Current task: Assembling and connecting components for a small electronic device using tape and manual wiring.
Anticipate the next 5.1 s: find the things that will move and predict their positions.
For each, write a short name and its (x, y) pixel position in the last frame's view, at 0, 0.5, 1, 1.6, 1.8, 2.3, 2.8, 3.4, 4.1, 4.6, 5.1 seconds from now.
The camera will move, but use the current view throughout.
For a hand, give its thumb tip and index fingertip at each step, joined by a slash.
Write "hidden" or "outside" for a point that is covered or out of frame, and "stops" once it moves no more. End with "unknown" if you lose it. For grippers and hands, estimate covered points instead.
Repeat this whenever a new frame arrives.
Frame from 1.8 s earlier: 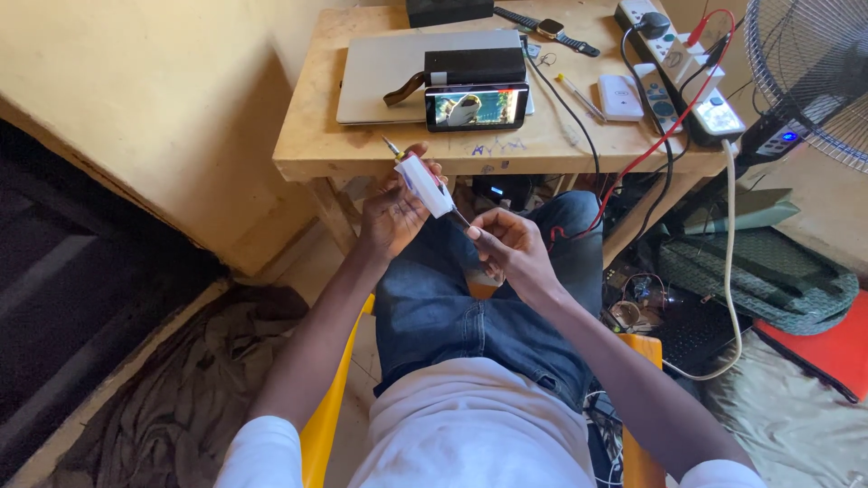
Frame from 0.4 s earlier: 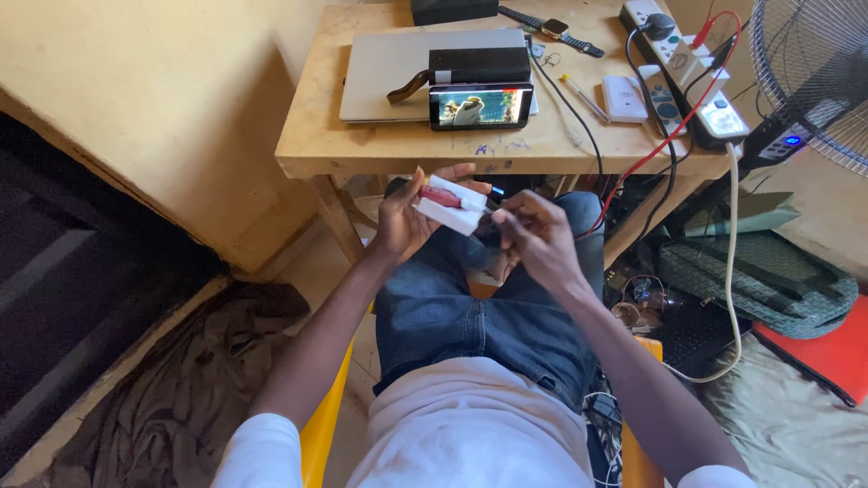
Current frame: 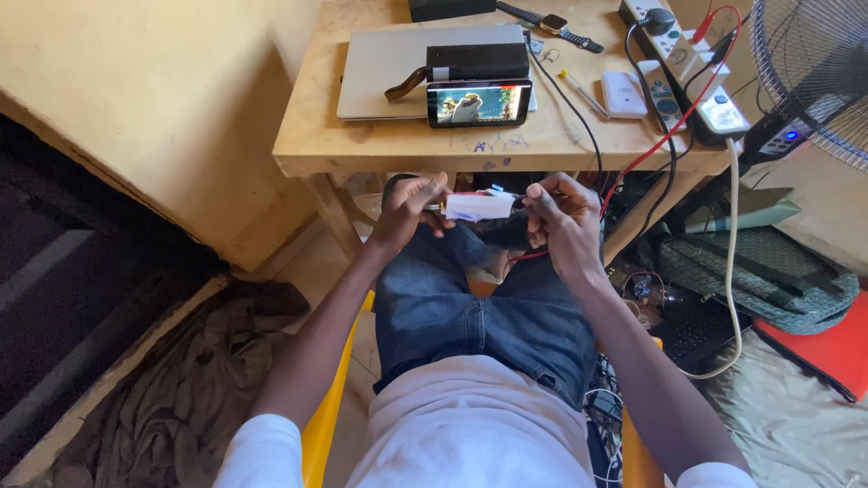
white paper-wrapped bundle of red and yellow tools: (479, 205) (487, 186) (481, 197) (489, 191) (489, 189) (476, 191) (476, 197) (491, 200) (474, 203) (486, 191) (476, 209)
left hand: (444, 175)/(455, 199) (441, 176)/(439, 203) (434, 167)/(432, 203) (440, 175)/(426, 218) (438, 175)/(431, 216) (430, 170)/(432, 203) (433, 167)/(428, 208) (448, 186)/(444, 212) (435, 175)/(434, 211) (441, 180)/(432, 221) (435, 176)/(427, 220)
right hand: (530, 188)/(525, 199) (536, 180)/(534, 203) (539, 181)/(533, 207) (542, 176)/(538, 203) (539, 176)/(535, 200) (528, 194)/(522, 205) (525, 201)/(519, 205) (540, 193)/(535, 200) (522, 214)/(515, 224) (533, 189)/(524, 212) (524, 218)/(520, 238)

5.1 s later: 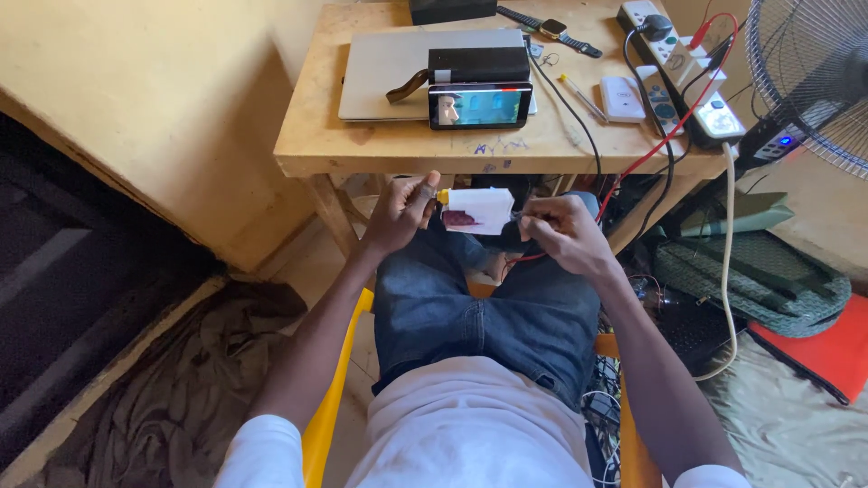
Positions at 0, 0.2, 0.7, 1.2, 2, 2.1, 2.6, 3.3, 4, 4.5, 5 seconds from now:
white paper-wrapped bundle of red and yellow tools: (477, 210) (482, 205) (479, 210) (478, 209) (485, 202) (488, 195) (487, 200) (491, 214) (493, 216) (497, 200) (488, 213)
left hand: (437, 176)/(428, 220) (442, 178)/(430, 224) (438, 175)/(429, 219) (438, 173)/(429, 220) (442, 177)/(433, 216) (447, 179)/(436, 218) (444, 175)/(436, 219) (453, 197)/(440, 211) (456, 199)/(446, 214) (462, 208)/(451, 216) (452, 201)/(443, 215)
right hand: (524, 219)/(521, 238) (534, 208)/(527, 232) (525, 214)/(523, 231) (526, 219)/(522, 235) (529, 205)/(525, 227) (530, 199)/(526, 223) (530, 203)/(525, 220) (532, 213)/(534, 228) (533, 220)/(536, 240) (536, 198)/(534, 215) (536, 214)/(519, 218)

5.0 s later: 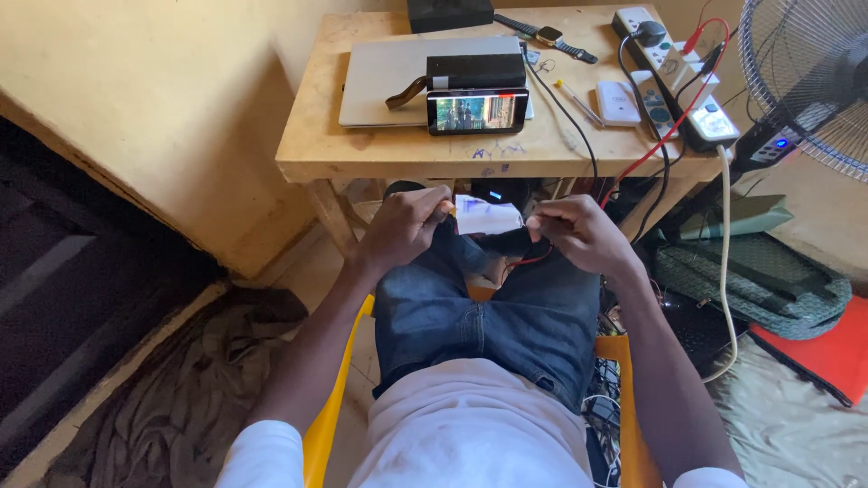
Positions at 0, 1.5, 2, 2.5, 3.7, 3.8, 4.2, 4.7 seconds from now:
right hand: (534, 217)/(518, 221) (527, 220)/(547, 250) (530, 203)/(526, 224) (527, 221)/(540, 246) (525, 215)/(529, 240) (529, 206)/(532, 235) (523, 216)/(530, 249) (533, 198)/(532, 222)

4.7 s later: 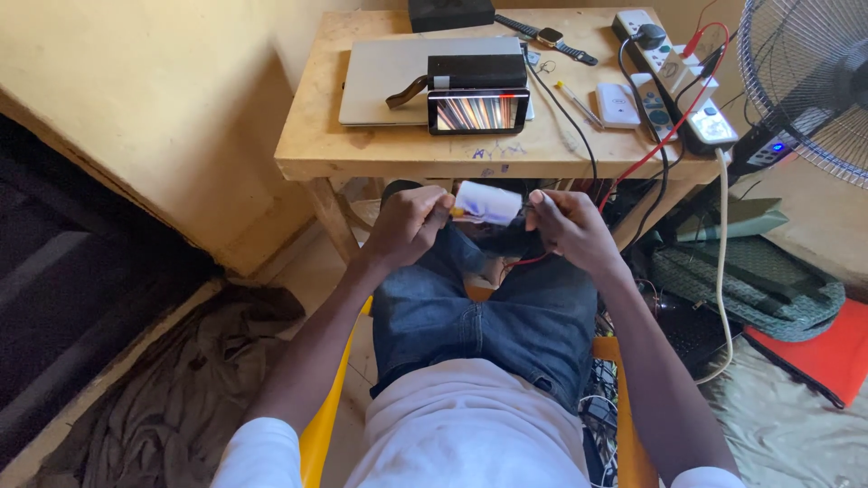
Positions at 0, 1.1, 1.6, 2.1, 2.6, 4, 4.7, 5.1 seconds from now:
white paper-wrapped bundle of red and yellow tools: (488, 203) (485, 221) (482, 221) (482, 211) (493, 194) (470, 219) (475, 221) (486, 230)
left hand: (451, 193)/(440, 221) (450, 191)/(438, 225) (445, 187)/(436, 221) (445, 187)/(439, 219) (463, 201)/(453, 202) (459, 202)/(457, 187) (468, 207)/(466, 191) (483, 235)/(482, 215)
right hand: (533, 199)/(532, 222) (523, 210)/(533, 245) (521, 225)/(540, 252) (526, 218)/(542, 243) (536, 205)/(536, 225) (487, 258)/(482, 263) (492, 257)/(484, 256) (513, 239)/(492, 221)

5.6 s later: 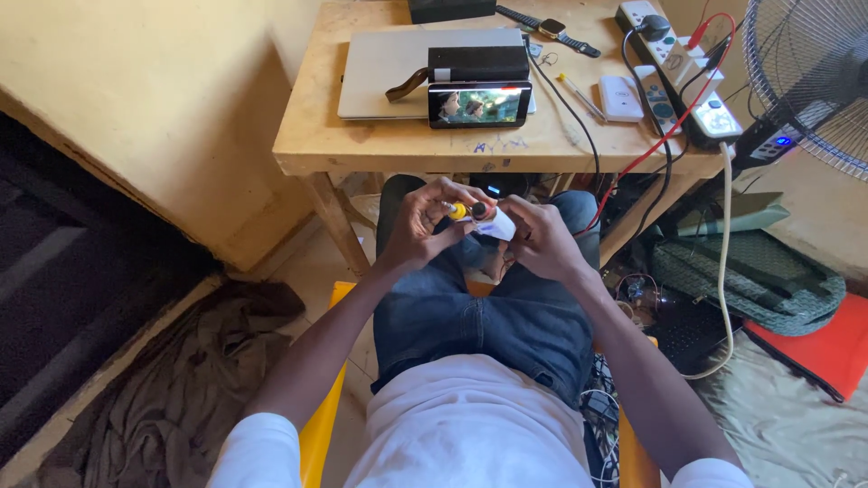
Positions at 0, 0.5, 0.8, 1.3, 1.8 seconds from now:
right hand: (508, 236)/(495, 220) (497, 249)/(486, 229) (493, 252)/(477, 231) (495, 253)/(480, 236) (504, 251)/(496, 245)

